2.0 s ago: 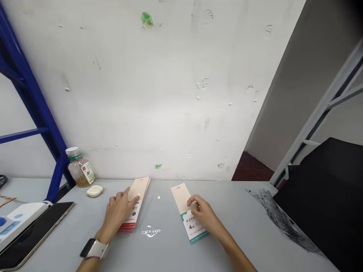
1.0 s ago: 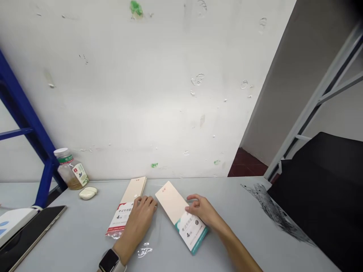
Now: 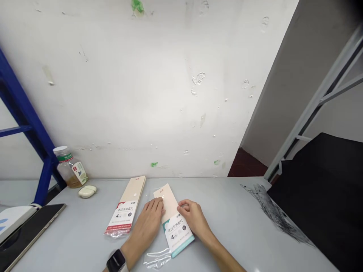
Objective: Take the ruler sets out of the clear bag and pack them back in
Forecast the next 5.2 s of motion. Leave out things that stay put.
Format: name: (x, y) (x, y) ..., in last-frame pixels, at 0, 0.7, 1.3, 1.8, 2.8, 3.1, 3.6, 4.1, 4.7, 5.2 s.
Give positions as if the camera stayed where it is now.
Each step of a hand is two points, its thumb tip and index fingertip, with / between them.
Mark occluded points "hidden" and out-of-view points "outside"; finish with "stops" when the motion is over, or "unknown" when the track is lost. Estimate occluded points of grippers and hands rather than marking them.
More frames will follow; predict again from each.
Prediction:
teal-labeled ruler set card: (173, 220) (174, 221) (175, 218) (176, 217) (163, 213) (152, 206) (127, 204) (151, 204) (167, 202) (168, 202)
clear plastic bag: (160, 235) (158, 235) (157, 236) (158, 235) (166, 215) (155, 209) (129, 207) (151, 207) (167, 205) (169, 205)
left hand: (163, 210)/(165, 210) (163, 209)/(166, 210) (163, 210)/(166, 212) (162, 210)/(165, 212) (159, 200)/(158, 198) (150, 193)/(147, 187) (126, 191)/(120, 188) (147, 195)/(143, 189) (159, 199)/(156, 190) (155, 198)/(155, 195)
right hand: (178, 208)/(179, 209) (176, 213)/(183, 220) (179, 214)/(183, 215) (181, 214)/(186, 213) (171, 212)/(176, 214) (178, 211)/(177, 208) (186, 215)/(182, 207) (184, 207)/(182, 201) (183, 201)/(181, 194) (183, 200)/(181, 192)

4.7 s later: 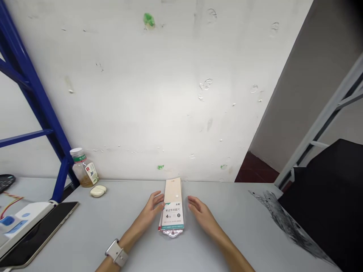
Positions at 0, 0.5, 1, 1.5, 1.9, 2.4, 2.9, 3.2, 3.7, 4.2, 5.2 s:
left hand: (165, 201)/(162, 191) (162, 199)/(162, 196) (162, 199)/(164, 197) (167, 206)/(167, 199) (165, 193)/(166, 188) (155, 205)/(156, 193) (156, 205)/(156, 192) (156, 205)/(157, 192) (155, 205)/(156, 192) (155, 205)/(156, 192) (167, 212)/(169, 200)
right hand: (189, 204)/(187, 197) (189, 203)/(187, 195) (191, 198)/(189, 195) (193, 184)/(190, 185) (191, 176)/(186, 178) (191, 210)/(190, 191) (190, 212)/(189, 194) (190, 212)/(189, 194) (190, 212)/(189, 193) (191, 212)/(189, 194) (189, 205)/(186, 203)

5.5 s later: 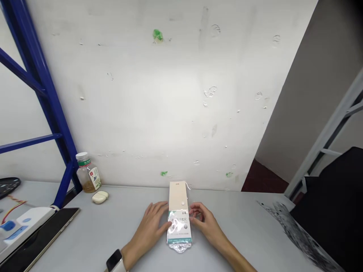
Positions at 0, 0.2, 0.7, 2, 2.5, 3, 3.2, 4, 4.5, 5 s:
teal-labeled ruler set card: (179, 212) (179, 211) (182, 213) (189, 221) (197, 213) (210, 215) (207, 211) stops
red-labeled ruler set card: hidden hidden hidden (179, 216) (179, 216) (179, 216) (179, 216) (181, 213) (183, 215) (186, 217)
clear plastic bag: (180, 215) (180, 214) (181, 215) (177, 226) (170, 222) (150, 221) (152, 215) stops
left hand: (170, 221)/(173, 207) (172, 221)/(171, 209) (173, 223)/(175, 208) (168, 216)/(170, 210) (160, 208)/(161, 199) (157, 211)/(158, 204) (161, 215)/(161, 205) (172, 227)/(172, 209) (174, 217)/(171, 219) (170, 218)/(169, 203)
right hand: (190, 218)/(189, 210) (190, 214)/(189, 208) (192, 215)/(190, 204) (197, 210)/(198, 220) (205, 203)/(206, 213) (214, 207)/(220, 215) (212, 206)/(213, 213) (190, 219)/(190, 223) (193, 213)/(193, 224) (195, 212)/(198, 222)

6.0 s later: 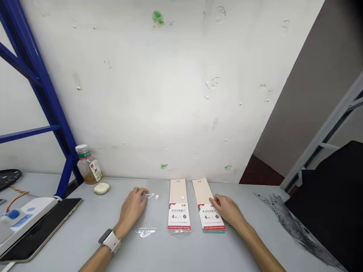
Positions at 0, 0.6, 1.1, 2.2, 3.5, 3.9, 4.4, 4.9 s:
red-labeled ruler set card: (179, 205) (179, 205) (178, 203) (186, 203) (209, 207) (206, 199) stops
clear plastic bag: (149, 211) (152, 204) (152, 204) (152, 204) hidden hidden hidden hidden
clear plastic bag: (179, 209) (179, 209) (180, 207) (178, 206) (155, 209) (155, 200) stops
left hand: (145, 197)/(148, 195) (155, 199)/(158, 196) (171, 221)/(175, 219) (172, 210)/(175, 197) (147, 198)/(149, 196) (152, 198)/(154, 194) (174, 227)/(178, 214) (174, 226)/(176, 202)
right hand: (211, 200)/(221, 208) (200, 202)/(202, 209) (189, 210)/(187, 211) (194, 201)/(198, 210) (214, 201)/(222, 209) (213, 197)/(219, 207) (192, 211)/(188, 212) (191, 212)/(192, 216)

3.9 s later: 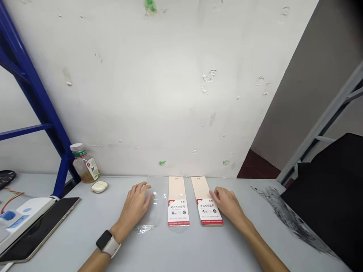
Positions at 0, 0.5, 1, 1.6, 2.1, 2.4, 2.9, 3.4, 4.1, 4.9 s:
red-labeled ruler set card: (178, 201) (178, 201) (178, 199) (178, 202) (179, 209) (179, 209) (209, 199) (207, 201) (198, 200) (193, 201)
clear plastic bag: (178, 205) (178, 205) (180, 203) (178, 206) (180, 212) (180, 212) (147, 200) (151, 205) (157, 206) (165, 206)
left hand: (151, 195)/(152, 191) (173, 222)/(176, 210) (173, 221)/(175, 198) (168, 201)/(164, 189) (171, 207)/(169, 197) (171, 205)/(170, 196) (140, 187)/(140, 182) (145, 192)/(143, 188) unknown
right hand: (212, 193)/(217, 201) (191, 207)/(186, 208) (190, 207)/(190, 212) (190, 209)/(189, 213) (190, 205)/(189, 212) (188, 205)/(190, 213) (213, 191)/(218, 198) (212, 190)/(211, 194) (208, 188)/(205, 194) (206, 191)/(201, 194)

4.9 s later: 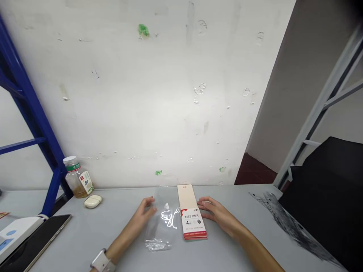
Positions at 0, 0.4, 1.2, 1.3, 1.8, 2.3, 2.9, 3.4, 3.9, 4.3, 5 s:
left hand: (156, 207)/(156, 203) (167, 247)/(170, 215) (162, 225)/(161, 202) (163, 226)/(160, 202) (165, 225)/(162, 203) stops
right hand: (204, 200)/(199, 203) (201, 203)/(198, 204) (188, 245)/(184, 206) unknown

